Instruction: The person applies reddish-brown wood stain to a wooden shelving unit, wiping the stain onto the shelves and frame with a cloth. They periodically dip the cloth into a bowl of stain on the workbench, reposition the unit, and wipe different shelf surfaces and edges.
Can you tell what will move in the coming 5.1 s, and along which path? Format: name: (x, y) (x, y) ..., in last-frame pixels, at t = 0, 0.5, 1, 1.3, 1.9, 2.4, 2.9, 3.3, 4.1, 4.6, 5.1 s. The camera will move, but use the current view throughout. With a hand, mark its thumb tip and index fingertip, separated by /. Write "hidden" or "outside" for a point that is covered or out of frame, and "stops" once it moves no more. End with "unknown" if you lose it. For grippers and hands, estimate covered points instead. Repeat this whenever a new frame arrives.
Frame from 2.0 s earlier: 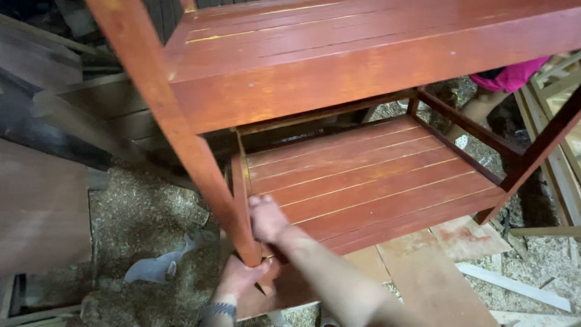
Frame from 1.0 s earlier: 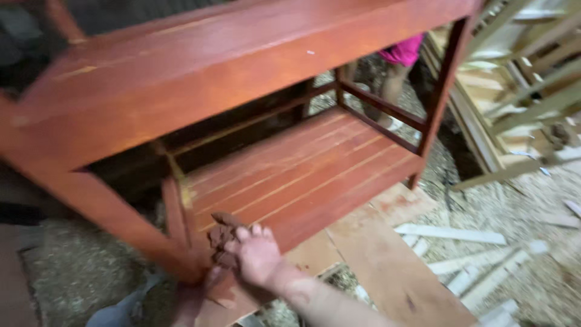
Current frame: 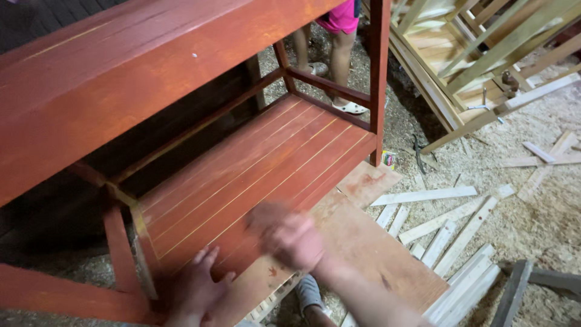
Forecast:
brown stain-soaked cloth: (268, 223) (326, 188) (364, 158) (351, 166) (334, 137) (257, 189) (304, 157) (248, 225) (415, 262) outside outside
left hand: (228, 275)/(212, 248) (224, 285)/(213, 256) (230, 278)/(222, 227) (231, 283)/(227, 232) (229, 266)/(224, 241) (226, 283)/(224, 239) (234, 272)/(226, 235) (232, 272)/(213, 231) (376, 245)/(374, 238) (569, 317)/outside outside
right hand: (276, 245)/(269, 240) (317, 200)/(340, 186) (359, 159)/(382, 149) (343, 179)/(351, 164) (327, 140)/(335, 134) (265, 205)/(260, 200) (305, 170)/(305, 168) (256, 246)/(248, 229) (460, 284)/(461, 248) outside outside

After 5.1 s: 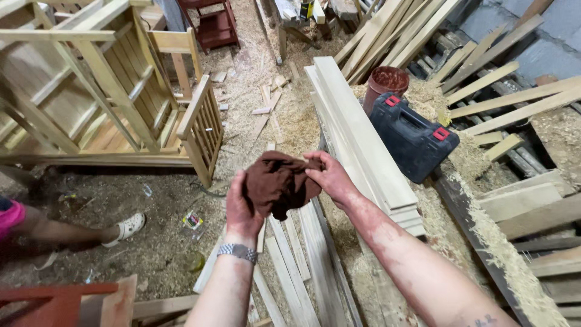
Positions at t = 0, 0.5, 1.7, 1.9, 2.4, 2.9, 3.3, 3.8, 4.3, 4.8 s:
brown stain-soaked cloth: (278, 183) (276, 156) (334, 85) (328, 84) (317, 90) (317, 90) (317, 86) (295, 113) (314, 174) (373, 215)
reddish plastic stain bucket: (385, 88) (385, 88) (389, 96) (390, 99) (392, 92) (392, 66) (385, 34) (348, 93) (376, 166) (495, 251)
left hand: (241, 172)/(254, 168) (258, 126)/(263, 126) (327, 75)/(325, 79) (320, 75)/(316, 78) (309, 81)/(307, 84) (309, 79)/(307, 83) (304, 72)/(303, 77) (281, 89)/(279, 96) (303, 144)/(301, 148) (370, 182)/(367, 183)
right hand: (306, 172)/(304, 158) (313, 147)/(316, 131) (377, 104)/(383, 99) (377, 106)/(383, 106) (382, 85)/(384, 95) (393, 64)/(395, 62) (391, 27)/(392, 25) (358, 78)/(356, 74) (390, 149)/(389, 138) (500, 241)/(494, 227)

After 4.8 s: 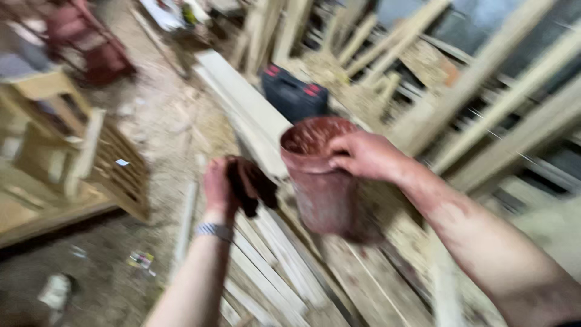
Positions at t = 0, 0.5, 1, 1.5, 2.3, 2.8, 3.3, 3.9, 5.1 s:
brown stain-soaked cloth: (250, 184) (309, 228) (339, 238) (430, 270) (376, 268) (368, 267) (367, 264) (368, 274) (392, 266)
reddish plastic stain bucket: (322, 175) (383, 237) (390, 262) (411, 300) (400, 275) (397, 274) (393, 276) (396, 278) (389, 277)
left hand: (235, 156)/(235, 158) (274, 200)/(282, 203) (317, 212)/(321, 211) (431, 239)/(421, 241) (369, 271)/(372, 253) (368, 271)/(371, 252) (369, 271)/(372, 251) (370, 272)/(371, 252) (394, 278)/(383, 258)
right hand: (330, 166)/(326, 157) (391, 232)/(388, 231) (401, 284)/(399, 279) (442, 289)/(444, 241) (385, 290)/(385, 284) (366, 285)/(363, 276) (370, 273)/(365, 264) (378, 297)/(369, 292) (394, 245)/(384, 251)

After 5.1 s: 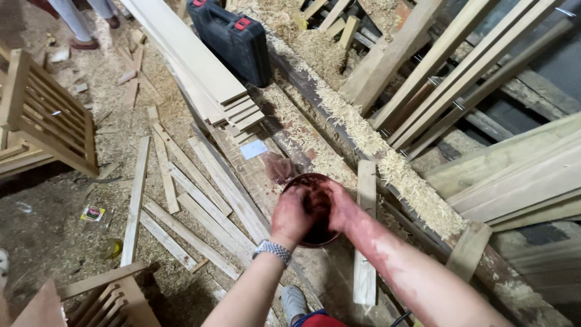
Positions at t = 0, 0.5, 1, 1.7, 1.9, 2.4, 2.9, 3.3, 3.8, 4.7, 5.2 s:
left hand: (314, 210)/(306, 193) (295, 190)/(303, 187) (305, 190)/(304, 192) (295, 193)/(304, 191) (299, 191)/(309, 185) (308, 192)/(321, 187) (300, 184)/(300, 191) (297, 184)/(299, 190) (298, 195)/(304, 190) (321, 192)/(330, 191) (305, 183)/(316, 181)
right hand: (321, 184)/(312, 190) (322, 185)/(307, 189) (318, 190)/(306, 191) (308, 191)/(313, 186) (304, 196)/(311, 184) (309, 202)/(314, 198) (316, 188)/(306, 199) (316, 187)/(306, 189) (306, 193)/(316, 183) (316, 214)/(311, 207) (312, 189)/(317, 184)

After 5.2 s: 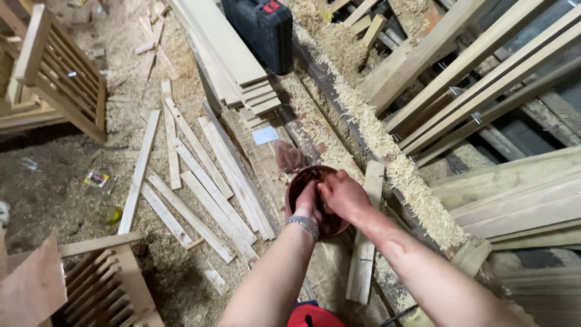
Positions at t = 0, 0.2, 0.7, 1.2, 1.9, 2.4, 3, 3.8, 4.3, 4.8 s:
brown stain-soaked cloth: (321, 198) (323, 197) (325, 198) (328, 181) (336, 185) (327, 172) (155, 160) outside outside outside
left hand: (313, 178)/(325, 178) (312, 185)/(329, 183) (317, 174)/(330, 177) (318, 163)/(319, 167) (328, 155)/(328, 154) (323, 161)/(316, 150) (134, 167)/(127, 147) outside outside outside
right hand: (322, 185)/(327, 181) (327, 173)/(322, 178) (321, 177)/(325, 172) (333, 168)/(334, 164) (335, 183)/(333, 175) (335, 162)/(323, 155) (160, 148)/(149, 140) outside outside outside

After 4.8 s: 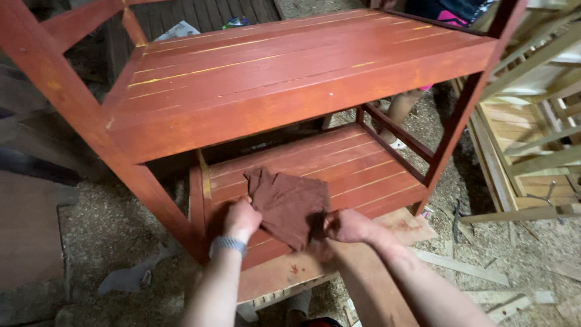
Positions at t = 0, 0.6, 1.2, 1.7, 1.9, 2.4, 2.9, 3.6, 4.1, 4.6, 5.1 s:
brown stain-soaked cloth: (289, 207) (279, 204) (303, 194) (295, 207) (230, 221) (294, 221) (267, 210) (200, 244) (207, 216) (152, 184) (203, 239)
left hand: (258, 209)/(252, 200) (252, 239)/(251, 233) (265, 234)/(265, 231) (259, 230)/(258, 225) (249, 227)/(251, 221) (276, 222)/(273, 206) (251, 224)/(251, 214) (164, 253)/(176, 246) (145, 232)/(163, 226) (155, 227)/(175, 223) (141, 228)/(163, 224)
right hand: (331, 227)/(327, 226) (250, 241)/(252, 210) (318, 209)/(317, 187) (275, 234)/(279, 218) (233, 253)/(234, 238) (299, 209)/(290, 182) (263, 232)/(261, 206) (215, 238)/(212, 214) (204, 249)/(181, 233) (145, 180)/(135, 172) (195, 252)/(189, 247)

